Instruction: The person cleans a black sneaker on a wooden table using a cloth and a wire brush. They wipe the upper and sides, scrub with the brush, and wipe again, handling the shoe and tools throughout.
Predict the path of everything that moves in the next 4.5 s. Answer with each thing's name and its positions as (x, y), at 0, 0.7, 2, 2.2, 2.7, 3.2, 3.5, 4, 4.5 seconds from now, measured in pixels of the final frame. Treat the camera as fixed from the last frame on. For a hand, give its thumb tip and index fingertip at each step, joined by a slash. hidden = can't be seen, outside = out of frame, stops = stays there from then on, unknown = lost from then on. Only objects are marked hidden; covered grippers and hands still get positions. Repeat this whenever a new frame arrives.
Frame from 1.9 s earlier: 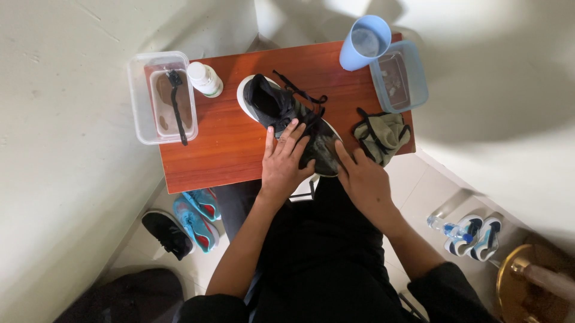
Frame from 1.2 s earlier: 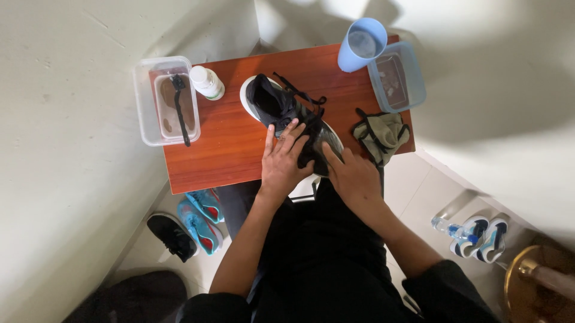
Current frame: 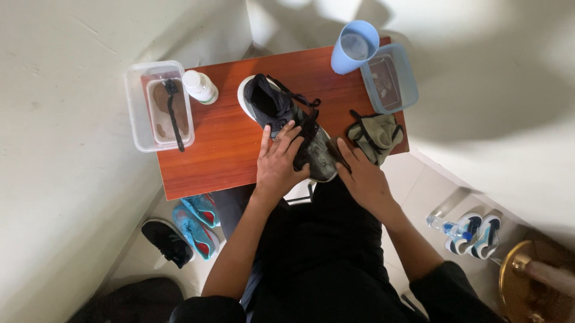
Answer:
wooden scrubbing brush: (337, 153) (339, 164) (335, 150) (337, 161) (318, 134) (330, 154) (315, 129) (333, 160) (336, 148)
right hand: (337, 164)/(338, 139) (339, 177)/(338, 152) (332, 159)/(335, 134) (337, 173)/(338, 149) (322, 147)/(317, 124) (332, 166)/(327, 143) (318, 142)/(313, 118) (335, 172)/(332, 149) (333, 155)/(338, 133)

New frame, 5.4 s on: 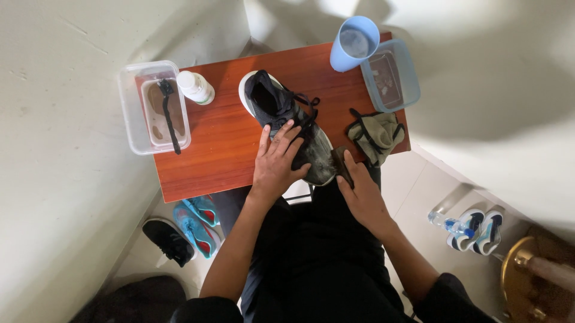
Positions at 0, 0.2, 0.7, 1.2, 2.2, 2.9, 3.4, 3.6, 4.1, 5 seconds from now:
wooden scrubbing brush: (341, 165) (331, 149) (323, 149) (312, 132) (317, 141) (322, 124) (332, 153) (329, 149) (318, 141) (330, 164)
right hand: (341, 177)/(348, 150) (331, 159)/(334, 133) (324, 162)/(320, 139) (315, 145)/(309, 121) (320, 154)/(312, 132) (323, 135)/(325, 110) (332, 164)/(333, 139) (330, 159)/(326, 134) (321, 156)/(314, 133) (331, 175)/(326, 152)

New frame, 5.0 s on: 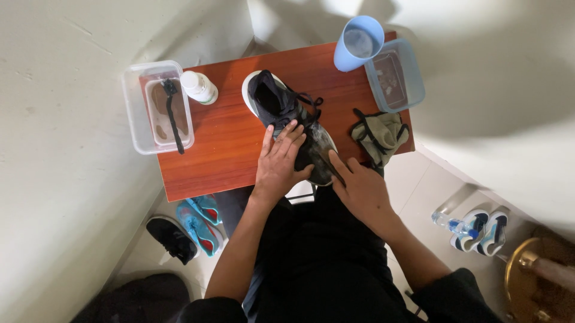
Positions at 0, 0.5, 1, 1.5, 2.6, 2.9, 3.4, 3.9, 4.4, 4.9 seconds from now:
wooden scrubbing brush: (333, 165) (327, 130) (349, 154) (342, 148) (332, 111) (327, 108) (299, 113) (324, 101) (332, 99) (320, 85)
left hand: (312, 165)/(306, 134) (312, 165)/(305, 135) (304, 134)/(290, 114) (284, 123)/(277, 122) (271, 119)/(262, 123) (287, 124)/(277, 112) (287, 131)/(283, 114) (242, 139)/(231, 130) (243, 138)/(240, 129) (258, 136)/(243, 119)
right hand: (334, 176)/(329, 153) (328, 140)/(331, 114) (345, 160)/(352, 138) (338, 152)/(346, 131) (333, 119)/(342, 93) (331, 115)/(336, 89) (303, 124)/(297, 85) (333, 108)/(330, 73) (337, 102)/(335, 78) (321, 88)/(322, 59)

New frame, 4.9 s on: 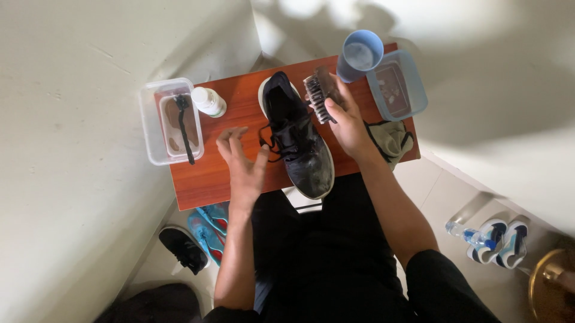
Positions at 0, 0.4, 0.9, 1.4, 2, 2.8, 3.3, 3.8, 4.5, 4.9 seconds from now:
wooden scrubbing brush: (322, 95) (246, 119) (313, 117) (324, 153) (317, 157) (367, 52) (366, 54) (386, 52) (319, 149) (314, 148)
left hand: (264, 146)/(249, 130) (321, 166)/(322, 162) (287, 141)/(277, 132) (292, 141)/(296, 125) (295, 142)/(297, 125) (353, 106)/(357, 81) (351, 101)/(358, 79) (345, 109)/(350, 83) (299, 155)/(299, 139) (298, 159)/(298, 144)
right hand: (323, 98)/(324, 71) (255, 131)/(240, 96) (313, 127)/(319, 98) (325, 164)/(332, 138) (317, 171)/(314, 146) (356, 51)/(379, 65) (370, 53)/(373, 52) (398, 59)/(394, 46) (318, 164)/(320, 138) (318, 162)/(313, 137)

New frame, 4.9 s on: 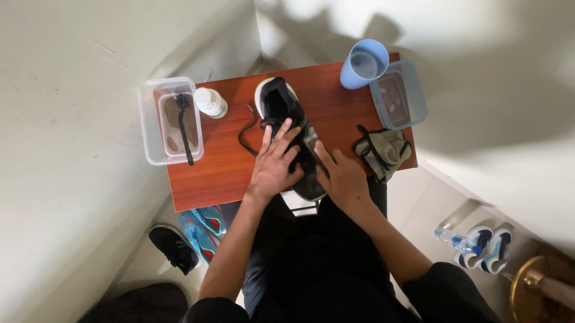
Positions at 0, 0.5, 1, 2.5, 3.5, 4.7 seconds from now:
wooden scrubbing brush: (316, 153) (310, 144) (317, 163) (318, 148) (308, 141) (314, 179)
right hand: (319, 167)/(315, 142) (313, 159)/(310, 133) (320, 178)/(315, 152) (319, 163)/(324, 138) (308, 155)/(307, 130) (314, 191)/(317, 164)

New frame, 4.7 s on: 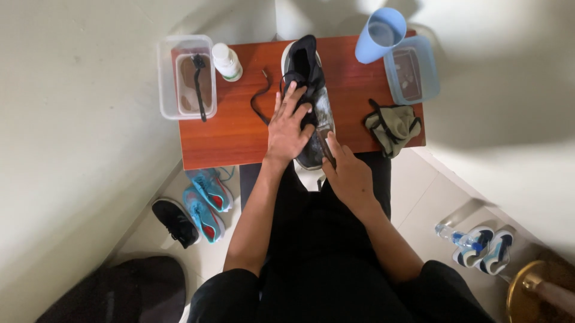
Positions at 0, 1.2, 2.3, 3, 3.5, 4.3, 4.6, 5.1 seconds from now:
wooden scrubbing brush: (327, 147) (326, 120) (320, 100) (337, 131) (341, 115) (332, 126) (334, 160) (332, 152)
left hand: (310, 126)/(311, 110) (308, 126)/(311, 113) (307, 124)/(308, 110) (308, 125)/(308, 112) (310, 123)/(308, 108) (308, 122)/(308, 108) (310, 121)/(310, 107) (316, 156)/(327, 120)
right hand: (326, 159)/(330, 132) (327, 133)/(332, 108) (318, 117)/(324, 91) (334, 143)/(343, 118) (336, 127)/(347, 99) (331, 142)/(336, 116) (333, 174)/(335, 146) (347, 151)/(342, 148)

